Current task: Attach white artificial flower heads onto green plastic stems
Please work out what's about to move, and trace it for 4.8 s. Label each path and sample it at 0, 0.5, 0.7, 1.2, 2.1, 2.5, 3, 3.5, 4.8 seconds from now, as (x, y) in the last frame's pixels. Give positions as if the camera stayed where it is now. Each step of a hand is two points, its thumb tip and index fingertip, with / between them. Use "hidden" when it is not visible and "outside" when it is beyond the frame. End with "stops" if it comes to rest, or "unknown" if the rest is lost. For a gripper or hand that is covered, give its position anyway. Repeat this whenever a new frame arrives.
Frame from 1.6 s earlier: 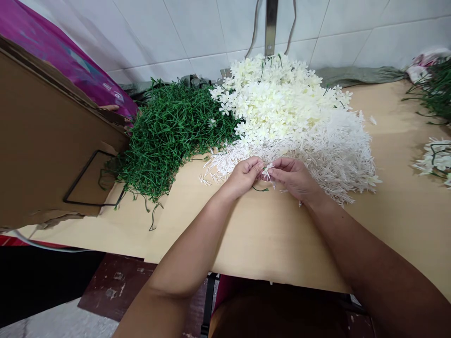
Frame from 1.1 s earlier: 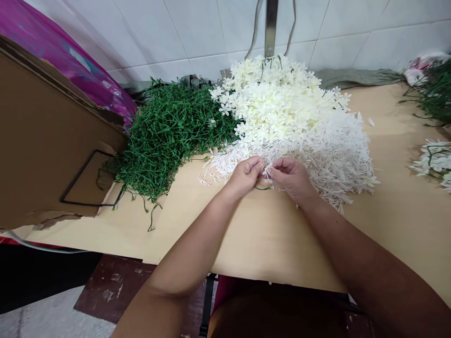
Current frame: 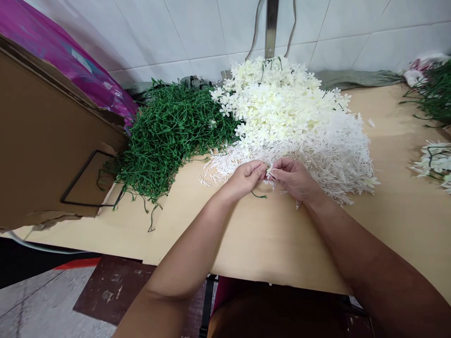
green plastic stem: (256, 195) (262, 196) (258, 196) (258, 164) (218, 176) (242, 221) (248, 216) stops
white flower head: (270, 173) (270, 173) (272, 168) (283, 162) (223, 160) (270, 231) (270, 212) stops
white flower head: hidden hidden hidden hidden hidden hidden (273, 180) (275, 177) (268, 169)
left hand: (273, 164)/(261, 179) (275, 165)/(263, 180) (273, 164)/(262, 176) (262, 163)/(267, 179) (228, 156)/(227, 148) (256, 207)/(255, 202) (271, 182)/(272, 180) (274, 181)/(275, 178) (274, 170)/(269, 169)
right hand: (269, 172)/(274, 173) (266, 175)/(274, 173) (270, 168)/(278, 168) (283, 160)/(291, 159) (280, 190)/(273, 194) (282, 187)/(279, 186) (286, 173)/(277, 173) (283, 163)/(282, 165) (277, 166)/(277, 170)

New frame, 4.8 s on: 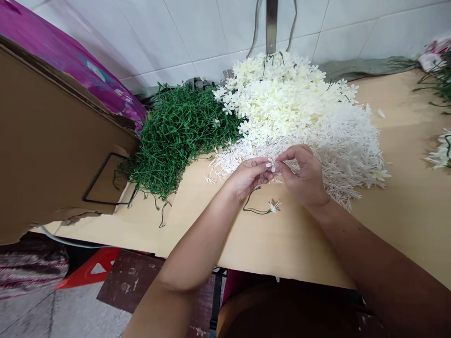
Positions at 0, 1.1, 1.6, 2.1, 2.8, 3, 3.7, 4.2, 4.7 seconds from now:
green plastic stem: (249, 208) (249, 208) (249, 208) (249, 208) (249, 208) (249, 208) (250, 197) (248, 187) (251, 187)
white flower head: (274, 207) (274, 207) (274, 207) (274, 207) (274, 207) (274, 207) (275, 202) (267, 193) (269, 193)
left hand: (277, 165)/(272, 165) (276, 162)/(269, 165) (276, 163)/(271, 162) (274, 164)/(267, 166) (273, 163)/(266, 165) (271, 171)/(264, 172) (260, 181)/(260, 180) (269, 170)/(262, 171) (273, 166)/(263, 169)
right hand: (280, 161)/(280, 165) (268, 165)/(272, 159) (273, 163)/(276, 158) (273, 167)/(275, 168) (265, 170)/(273, 165) (268, 166)/(275, 165) stops

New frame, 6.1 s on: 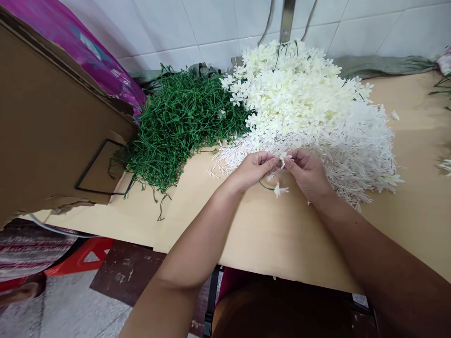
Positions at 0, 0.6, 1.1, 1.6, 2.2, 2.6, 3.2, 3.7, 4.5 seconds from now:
green plastic stem: (262, 184) (263, 185) (268, 185) (269, 185) (271, 188) (272, 187) stops
white flower head: (280, 190) (285, 190) (289, 189) (289, 190) (290, 194) (290, 193) (291, 193) (292, 186) (293, 191)
left hand: (285, 159)/(277, 166) (275, 167)/(278, 174) (278, 166)/(277, 172) (282, 164)/(273, 173) (291, 163)/(275, 176) (290, 164)/(276, 176) (288, 158)/(274, 172) stops
right hand: (280, 159)/(287, 162) (280, 159)/(284, 163) (284, 161)/(287, 161) (289, 159)/(290, 162) (287, 165)/(291, 166) (282, 169)/(289, 167) (287, 162)/(287, 165) (286, 164)/(287, 162) (287, 160)/(289, 161)

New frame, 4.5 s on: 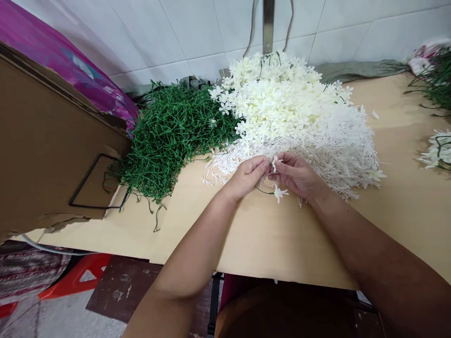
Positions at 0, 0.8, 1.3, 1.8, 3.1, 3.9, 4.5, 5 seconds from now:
green plastic stem: (260, 190) (260, 191) (288, 151) hidden hidden hidden hidden hidden
white flower head: (279, 193) (279, 196) (294, 189) hidden hidden hidden hidden hidden
white flower head: (274, 163) (272, 170) (323, 145) hidden hidden hidden hidden hidden
thin white flower stamen: hidden hidden hidden hidden (259, 156) (257, 155) (260, 152) (272, 145)
left hand: (275, 161)/(266, 175) (277, 167)/(264, 178) (267, 155)/(265, 172) (267, 161)/(266, 173) (260, 154)/(256, 153) (263, 158)/(258, 156) (260, 158)/(257, 156) (255, 161)/(255, 160)
right hand: (274, 164)/(277, 164) (271, 172)/(275, 171) (315, 146)/(324, 150) unknown

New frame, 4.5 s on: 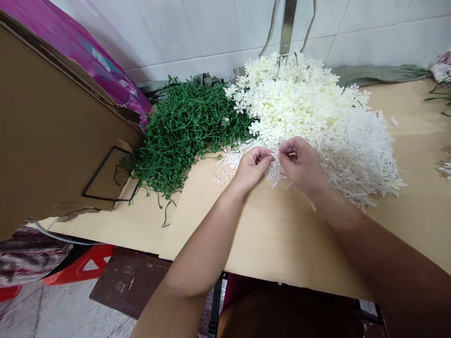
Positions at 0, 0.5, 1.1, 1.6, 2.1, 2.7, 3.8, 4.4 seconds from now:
thin white flower stamen: (276, 153) (288, 146) (275, 152) (272, 155) (278, 153) (279, 150) (275, 149) (275, 151)
white flower head: hidden hidden hidden hidden hidden (255, 140) (270, 145) (272, 150)
left hand: (275, 158)/(272, 156) (269, 161)/(270, 160) (279, 154)/(272, 156) (272, 149)/(269, 157) (264, 156)/(265, 150) (254, 140)/(253, 137) (265, 156)/(268, 142) (279, 148)/(270, 157)
right hand: (279, 156)/(282, 154) (287, 147)/(290, 143) (276, 156)/(278, 153) (273, 157)/(275, 155) (277, 152)/(278, 154) (276, 152)/(278, 154) (272, 152)/(277, 151) (276, 151)/(279, 154)

